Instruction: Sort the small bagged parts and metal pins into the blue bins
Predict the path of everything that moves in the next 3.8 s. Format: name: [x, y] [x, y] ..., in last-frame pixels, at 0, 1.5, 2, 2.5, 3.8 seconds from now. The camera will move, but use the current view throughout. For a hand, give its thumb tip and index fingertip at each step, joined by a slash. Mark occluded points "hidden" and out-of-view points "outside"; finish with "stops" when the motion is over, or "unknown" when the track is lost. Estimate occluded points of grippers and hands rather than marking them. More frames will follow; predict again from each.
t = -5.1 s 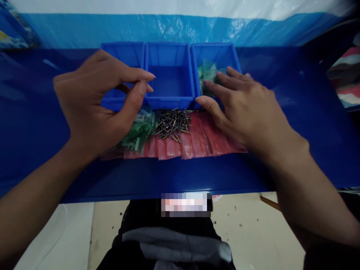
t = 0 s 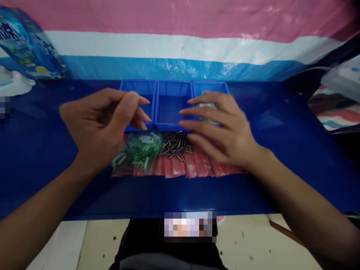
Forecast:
small green bag of screws and anchors: hidden [183, 131] [182, 126] [174, 120] [206, 107]
right hand: [187, 142]/[179, 129] [195, 128]/[188, 130] [186, 139]/[185, 106] [196, 133]/[183, 125] [208, 113]/[208, 112]

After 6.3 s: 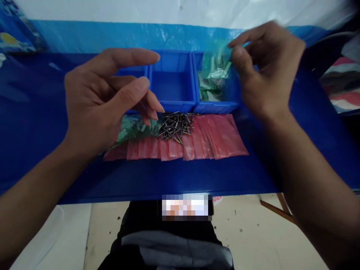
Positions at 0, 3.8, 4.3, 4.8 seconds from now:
small green bag of screws and anchors: hidden [93, 148] [84, 170] [131, 75]
right hand: [231, 45]/[225, 45] [135, 130]/[145, 145] [97, 186]/[94, 186] [173, 85]/[129, 83]

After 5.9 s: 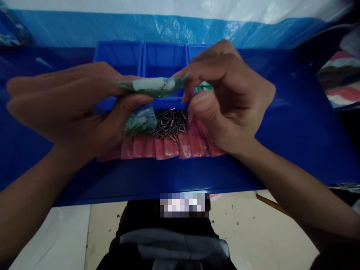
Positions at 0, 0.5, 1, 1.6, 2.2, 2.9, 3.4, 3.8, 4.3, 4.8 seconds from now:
small green bag of screws and anchors: [153, 86] [167, 90] [169, 85] [238, 27] [205, 63] [208, 65] [208, 65] [208, 65] [208, 65] hidden
small green bag of screws and anchors: hidden hidden hidden hidden hidden hidden hidden hidden [140, 123] [159, 75]
left hand: [146, 111]/[139, 94] [155, 115]/[142, 85] [160, 99]/[158, 47] [136, 70]/[140, 43] [126, 63]/[128, 48] [149, 109]/[155, 95] [148, 108]/[154, 96] [151, 102]/[151, 92] [135, 84]/[141, 53] [126, 65]/[116, 27]
right hand: [183, 96]/[175, 90] [192, 87]/[192, 62] [183, 77]/[174, 71] [240, 29]/outside [212, 65]/[206, 59] [180, 107]/[180, 103] [166, 142]/[155, 122] [160, 138]/[147, 135] [160, 136]/[145, 127] [188, 103]/[173, 63]

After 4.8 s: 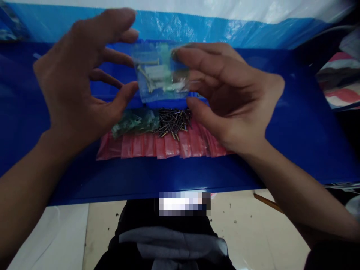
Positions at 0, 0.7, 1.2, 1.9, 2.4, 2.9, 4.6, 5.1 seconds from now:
small green bag of screws and anchors: [161, 72] [172, 76] [171, 81] [174, 80] [210, 72] [210, 77] [210, 77] hidden
small green bag of screws and anchors: hidden hidden hidden hidden hidden hidden [150, 105] [163, 96]
left hand: [128, 61]/[116, 22] [150, 127]/[161, 81] unknown
right hand: [190, 102]/[175, 59] [187, 88]/[191, 74] [183, 94]/[184, 89] [187, 89]/[189, 63] [204, 85]/[208, 57] [186, 101]/[182, 87] [175, 108]/[168, 110] [188, 88]/[190, 56]

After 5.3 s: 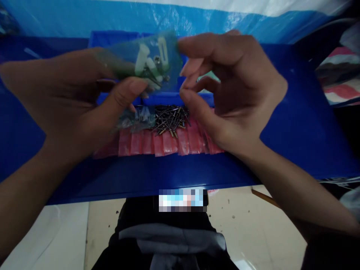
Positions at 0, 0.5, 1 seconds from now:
small green bag of screws and anchors: [162, 93] [166, 97] [220, 72]
right hand: [191, 90]/[179, 54] [176, 94]/[162, 86] [224, 72]/[225, 53]

